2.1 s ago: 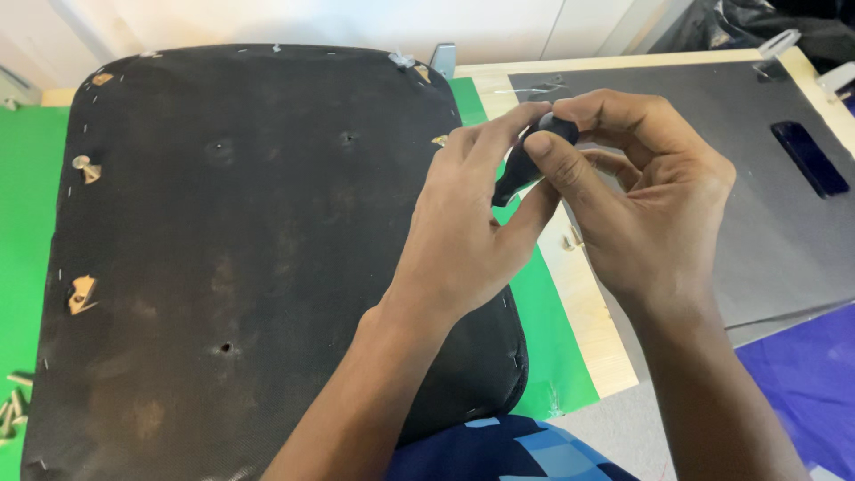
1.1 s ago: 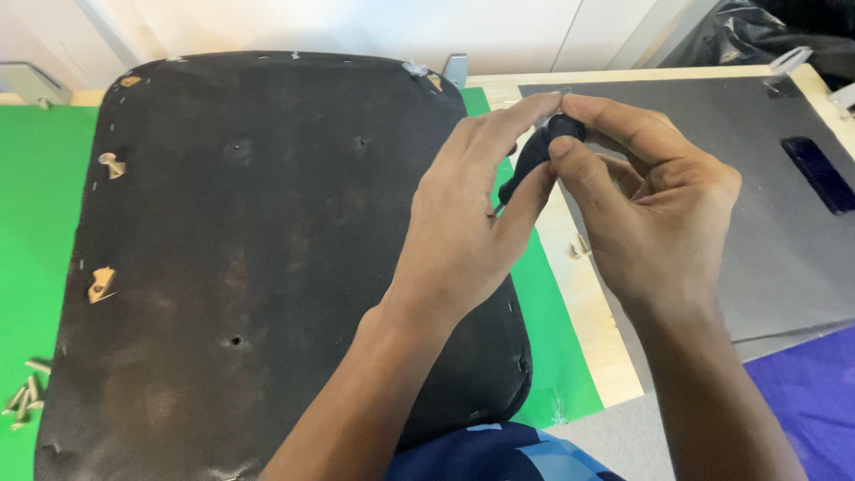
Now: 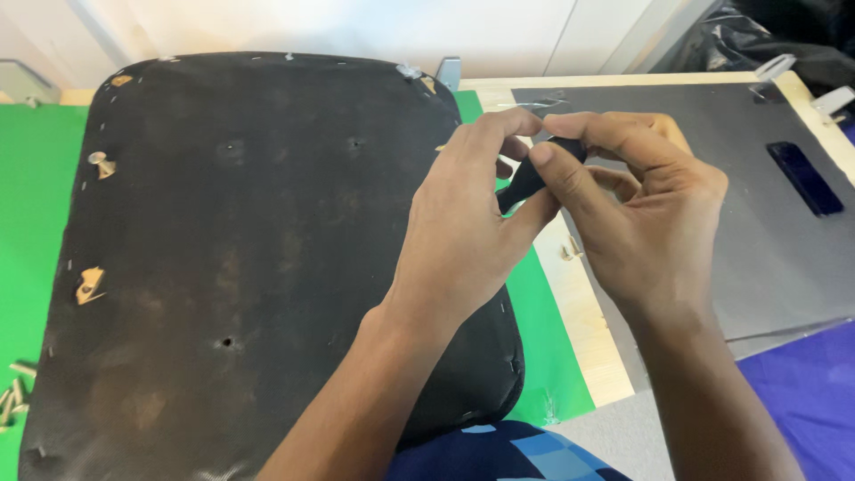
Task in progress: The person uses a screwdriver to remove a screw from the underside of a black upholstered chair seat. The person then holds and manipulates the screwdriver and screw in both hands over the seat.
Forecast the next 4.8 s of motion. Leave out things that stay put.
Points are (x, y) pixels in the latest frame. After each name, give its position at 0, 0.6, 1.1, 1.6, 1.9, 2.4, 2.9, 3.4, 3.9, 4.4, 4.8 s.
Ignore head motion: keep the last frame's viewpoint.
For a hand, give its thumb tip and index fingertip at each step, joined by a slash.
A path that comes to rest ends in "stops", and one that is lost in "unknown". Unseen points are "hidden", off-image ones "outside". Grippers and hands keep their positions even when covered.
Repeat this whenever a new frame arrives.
black-handled screwdriver: (528, 176) (532, 162) (519, 166) (527, 167) (527, 168) (518, 157) (523, 173) (525, 161) (533, 149) (522, 163) (531, 166)
left hand: (561, 192)/(534, 123) (554, 179)/(533, 118) (550, 176)/(514, 136) (556, 179)/(532, 129) (559, 183)/(534, 127) (536, 178)/(518, 106) (548, 189)/(528, 135) (539, 188)/(522, 121) (533, 169)/(529, 118) (544, 182)/(519, 128) (542, 189)/(515, 155)
right hand: (540, 153)/(555, 121) (560, 145)/(570, 101) (544, 161)/(571, 133) (556, 146)/(578, 103) (553, 141)/(578, 99) (549, 152)/(563, 110) (549, 167)/(567, 120) (559, 157)/(561, 114) (561, 143)/(563, 92) (541, 150)/(558, 90) (551, 162)/(563, 115)

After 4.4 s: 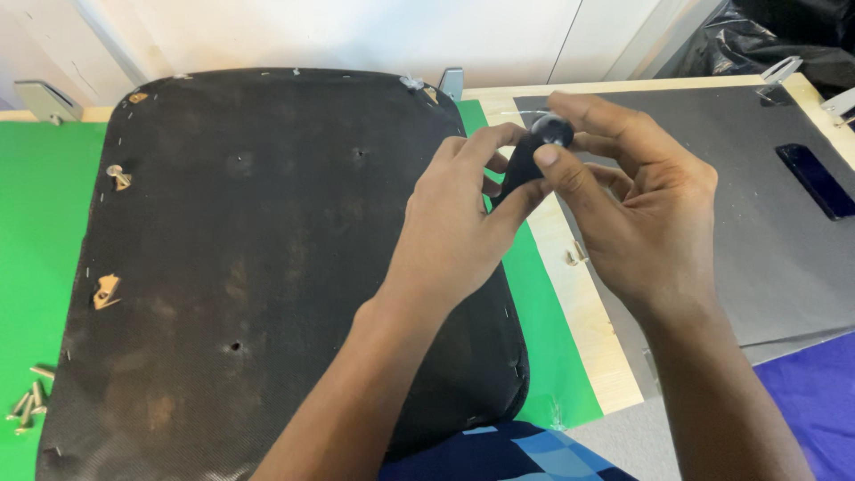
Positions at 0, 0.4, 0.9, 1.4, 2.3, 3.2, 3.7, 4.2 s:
left hand: (544, 184)/(520, 133) (543, 190)/(516, 159) (543, 196)/(522, 142) (526, 176)/(515, 138) (521, 187)/(508, 141) (542, 183)/(506, 128) (547, 186)/(512, 127) (551, 193)/(501, 158)
right hand: (539, 152)/(554, 95) (550, 164)/(560, 119) (547, 153)/(544, 113) (556, 135)/(547, 96) (523, 146)/(532, 105) (546, 141)/(545, 93) (548, 148)/(546, 118) (533, 152)/(533, 120)

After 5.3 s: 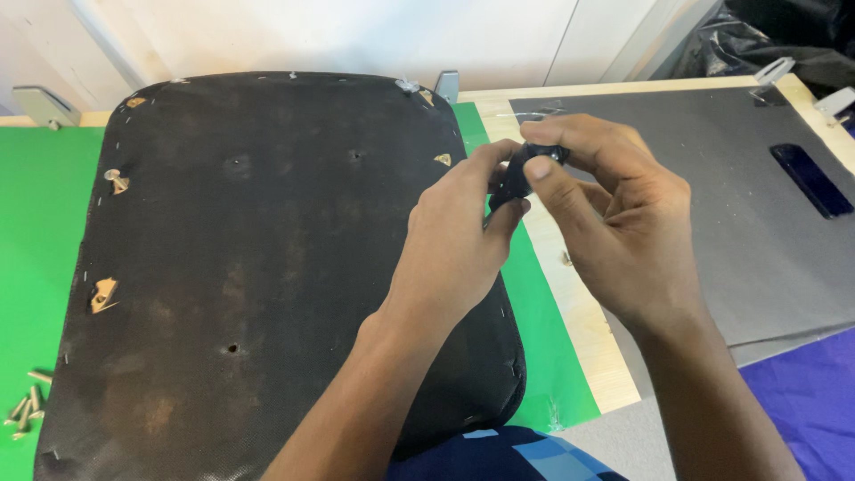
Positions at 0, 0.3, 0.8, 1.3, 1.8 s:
black-handled screwdriver: (514, 180) (517, 175) (516, 170) (514, 170) (522, 162)
left hand: (523, 199)/(513, 147) (524, 199)/(512, 152) (503, 193)/(495, 167) (512, 191)/(514, 131) (513, 190)/(510, 145)
right hand: (545, 174)/(538, 139) (547, 170)/(555, 116) (537, 153)/(544, 124) (534, 158)/(541, 116) (543, 147)/(547, 101)

